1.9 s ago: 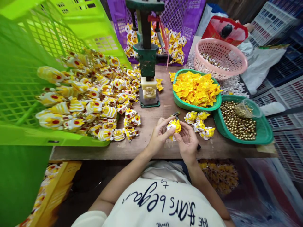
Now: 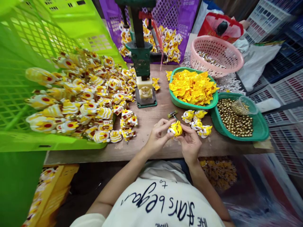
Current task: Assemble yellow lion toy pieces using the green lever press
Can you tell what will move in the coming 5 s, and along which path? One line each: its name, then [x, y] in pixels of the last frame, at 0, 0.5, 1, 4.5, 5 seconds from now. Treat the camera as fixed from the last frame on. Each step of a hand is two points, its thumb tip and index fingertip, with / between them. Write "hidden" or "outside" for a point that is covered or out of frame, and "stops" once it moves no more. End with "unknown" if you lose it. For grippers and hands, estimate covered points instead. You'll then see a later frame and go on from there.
yellow and white lion toy: [175, 129] [173, 130] [156, 113] [143, 90] [156, 109]
left hand: [175, 134]/[177, 119] [173, 133]/[177, 122] [150, 107]/[158, 112] [152, 95]/[143, 97] [149, 107]/[155, 118]
right hand: [176, 136]/[180, 128] [173, 135]/[176, 129] [159, 117]/[156, 113] unknown

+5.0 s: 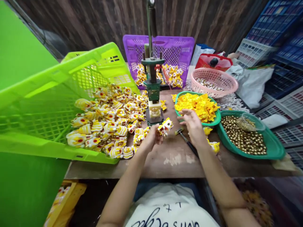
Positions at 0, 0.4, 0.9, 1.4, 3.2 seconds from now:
yellow and white lion toy: [165, 127] [191, 138] [222, 151] stops
yellow and white lion toy: [139, 134] [139, 134] [136, 136] [160, 137] [172, 151]
left hand: [159, 124]/[165, 134] [179, 143]/[182, 153] [149, 139]/[144, 133] [160, 134]/[162, 131] unknown

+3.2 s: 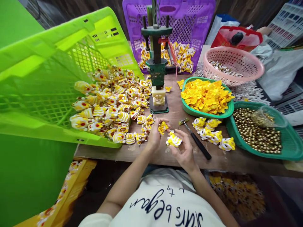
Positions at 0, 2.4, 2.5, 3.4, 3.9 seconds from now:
yellow and white lion toy: [173, 141] [166, 130] [165, 130] [170, 136] [176, 140]
small yellow plastic piece: hidden hidden [191, 111] [180, 131] [176, 133]

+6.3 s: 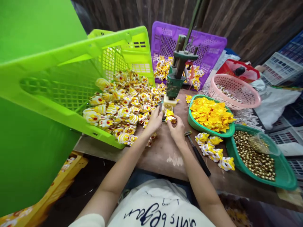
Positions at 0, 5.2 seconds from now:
yellow and white lion toy: [170, 117] [190, 145]
left hand: [161, 110]/[162, 105] [185, 106]/[186, 103]
right hand: [168, 120]/[172, 115] [205, 162]/[203, 150]

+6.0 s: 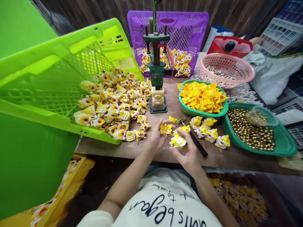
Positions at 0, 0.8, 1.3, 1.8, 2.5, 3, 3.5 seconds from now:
yellow and white lion toy: [178, 140] [173, 139] [161, 133] [164, 137] [172, 141] stops
small yellow plastic piece: [173, 120] [173, 120] [171, 119] [165, 131] [173, 134] stops
small yellow plastic piece: [166, 129] [172, 131] [160, 126] [163, 132] hidden hidden hidden
left hand: [163, 118]/[171, 122] [173, 124]/[176, 127] [155, 120]/[162, 119] [161, 123]/[167, 124] [166, 128]/[172, 127] [163, 128]/[170, 127] [166, 126]/[169, 126]
right hand: [170, 146]/[175, 131] [169, 145]/[173, 131] [172, 121]/[172, 118] [166, 135]/[164, 130] [171, 141]/[174, 131] [170, 140]/[174, 135] [172, 138]/[175, 134]

